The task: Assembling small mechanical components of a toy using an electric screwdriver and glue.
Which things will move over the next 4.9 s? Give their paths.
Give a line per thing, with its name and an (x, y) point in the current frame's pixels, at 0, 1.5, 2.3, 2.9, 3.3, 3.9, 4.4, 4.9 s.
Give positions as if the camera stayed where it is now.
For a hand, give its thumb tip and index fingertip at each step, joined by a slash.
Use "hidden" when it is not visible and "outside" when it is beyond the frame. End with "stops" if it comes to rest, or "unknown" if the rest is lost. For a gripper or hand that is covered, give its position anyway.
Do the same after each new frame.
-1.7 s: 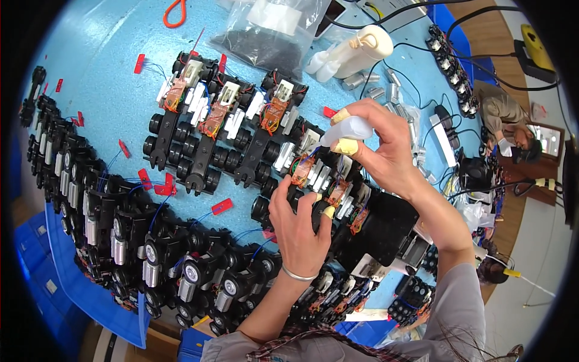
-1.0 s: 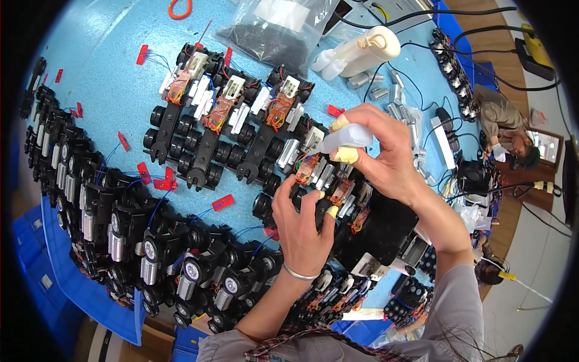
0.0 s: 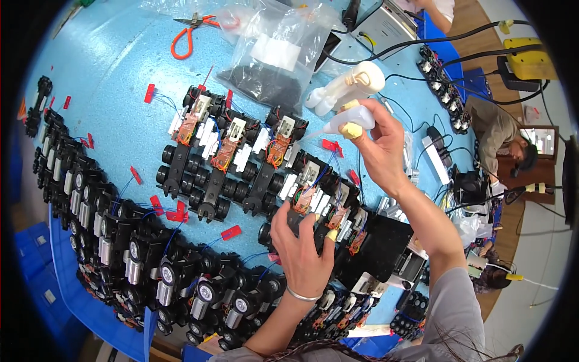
translucent glue bottle with needle tip: (351, 120) (306, 107) (304, 105) (285, 117) (289, 99) (247, 106) (242, 114) (250, 79)
left hand: (327, 234)/(315, 214) (317, 182)/(310, 165) (318, 322)/(319, 286) (225, 207)/(223, 178) (240, 206)/(239, 187) (242, 203)/(239, 190) (241, 206)/(239, 190) (213, 210)/(209, 175)
right hand: (344, 128)/(348, 108) (297, 121)/(299, 95) (299, 112)/(300, 92) (279, 126)/(280, 105) (277, 110)/(279, 88) (243, 117)/(242, 91) (238, 126)/(236, 101) (241, 89)/(247, 69)

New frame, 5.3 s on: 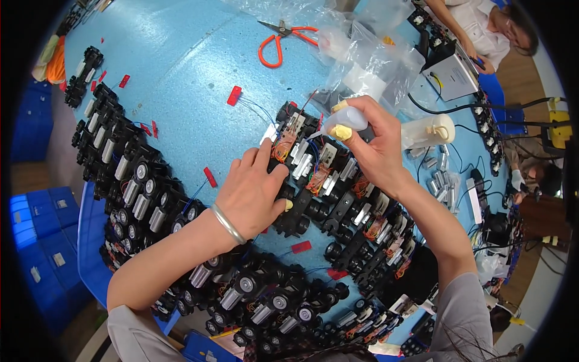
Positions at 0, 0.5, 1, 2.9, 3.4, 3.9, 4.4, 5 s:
translucent glue bottle with needle tip: (345, 120) (337, 102) (304, 100) (460, 340) (412, 271) (401, 280) outside hidden
black toy truck chassis: (282, 149) (282, 149) (282, 149) (182, 68) outside outside outside outside
left hand: (281, 203)/(278, 175) (299, 198)/(300, 177) (302, 206)/(307, 175) (168, 55)/(181, 56) outside/(287, 339) outside outside unknown
right hand: (337, 128)/(343, 109) (330, 107)/(338, 86) (296, 111)/(300, 88) (456, 346)/(461, 332) (410, 277)/(417, 273) (397, 286)/(407, 277) outside unknown

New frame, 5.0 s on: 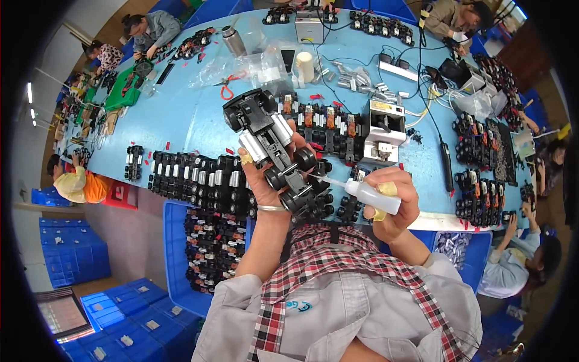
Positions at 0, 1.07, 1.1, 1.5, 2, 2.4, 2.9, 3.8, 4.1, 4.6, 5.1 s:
translucent glue bottle with needle tip: (374, 196) (391, 212) (391, 212) (393, 218) (415, 233) (413, 229) (421, 227) (479, 180) (425, 174) (411, 162) (411, 162)
black toy truck chassis: (274, 153) (286, 149) (286, 149) (287, 151) (282, 147) (286, 143) (297, 136) (305, 129) (319, 142) (335, 159) (342, 155)
left hand: (231, 151)/(284, 123) (245, 157)/(295, 116) (246, 157)/(297, 116) (241, 151)/(300, 117) (242, 172)/(293, 112) (257, 174)/(302, 111) (270, 171)/(320, 109) (280, 138)/(318, 103) (316, 140)/(328, 112) (337, 160)/(338, 131) (330, 155)/(349, 132)
right hand: (360, 216)/(381, 188) (366, 220)/(395, 197) (366, 219)/(395, 197) (366, 221)/(398, 202) (391, 244)/(414, 212) (384, 240)/(412, 212) (390, 244)/(416, 214) (469, 194)/(467, 182) (416, 179)/(419, 172) (414, 146)/(414, 143) (431, 153)/(429, 150)

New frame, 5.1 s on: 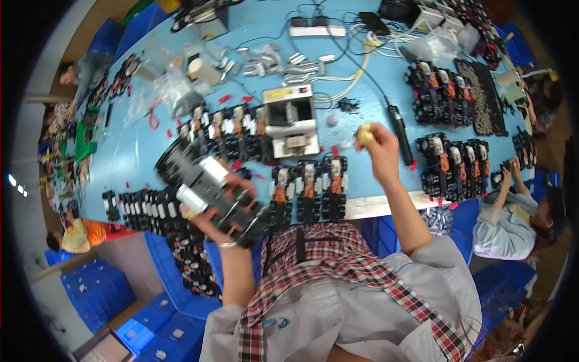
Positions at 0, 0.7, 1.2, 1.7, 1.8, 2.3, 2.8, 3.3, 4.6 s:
black toy truck chassis: (212, 193) (117, 278) (103, 282) (104, 293) (104, 295) (109, 308) (117, 302) (123, 301) (117, 202)
small black plastic part: (359, 132) (214, 204) (182, 238) hidden hidden hidden hidden hidden hidden
left hand: (182, 211)/(217, 162) (147, 229)/(169, 182) (139, 242)/(146, 191) (142, 252)/(148, 194) (142, 252)/(148, 194) (140, 256)/(147, 198) (155, 252)/(164, 185) (151, 251)/(170, 190) (125, 202)/(125, 204)
right hand: (360, 137)/(356, 133) (228, 208)/(222, 205) (190, 241)/(190, 238) (198, 241)/(194, 239) (200, 241)/(195, 239) (212, 238)/(203, 230) (217, 236)/(212, 232) (230, 238)/(222, 230) (171, 161)/(170, 156)

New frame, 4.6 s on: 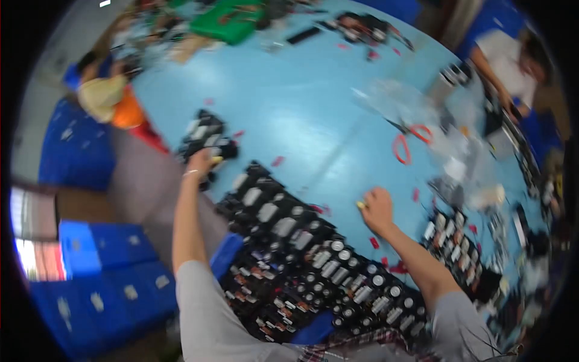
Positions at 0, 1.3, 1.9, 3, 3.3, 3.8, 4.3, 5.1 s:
black toy truck chassis: (215, 158) hidden hidden (279, 239) stops
black toy truck chassis: hidden (376, 189) (475, 336) (489, 352) (490, 348) (496, 355) hidden hidden
left hand: (215, 158)/(210, 156) (386, 170)/(382, 175) (483, 336)/(482, 321) (493, 355)/(507, 328) (494, 351)/(508, 326) outside/(512, 333) unknown
right hand: (361, 205)/(368, 201) (467, 333)/(473, 331) (483, 339)/(492, 331) unknown

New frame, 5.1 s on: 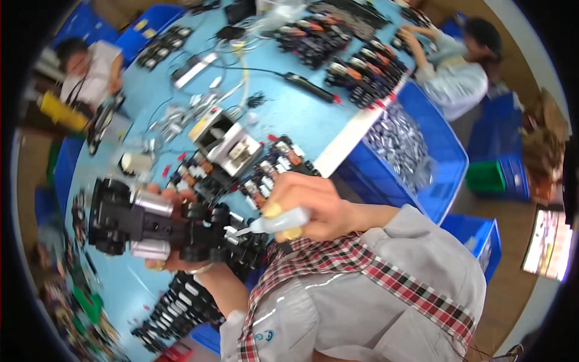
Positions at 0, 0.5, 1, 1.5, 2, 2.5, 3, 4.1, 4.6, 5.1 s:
translucent glue bottle with needle tip: (281, 221) (305, 121) (274, 124) stops
black toy truck chassis: (158, 226) (186, 143) (191, 146) (165, 166) (134, 259) (135, 269) (145, 250) (139, 292) (136, 284) (136, 284)
black toy truck chassis: (166, 202) (166, 202) (166, 202) (166, 202) (166, 202) (166, 202) (166, 202) (166, 202) (166, 202) (139, 235)
small black plastic part: hidden hidden hidden (257, 149) (201, 243) hidden hidden hidden hidden hidden
left hand: (152, 270)/(144, 188) (156, 214)/(149, 167) (170, 241)/(158, 205) (164, 232)/(168, 179) (159, 277)/(147, 217) (163, 281)/(146, 222) (158, 266)/(152, 208) (143, 289)/(144, 290) (165, 211)/(158, 211) (124, 246)/(130, 234)
right hand: (276, 236)/(272, 211) (302, 129)/(299, 121) (274, 105)/(271, 102) (262, 149)/(259, 147) (212, 239)/(210, 233) (207, 243)/(206, 239) (231, 229)/(220, 228) (255, 207)/(259, 214) (275, 203)/(275, 205) (289, 124)/(282, 115)

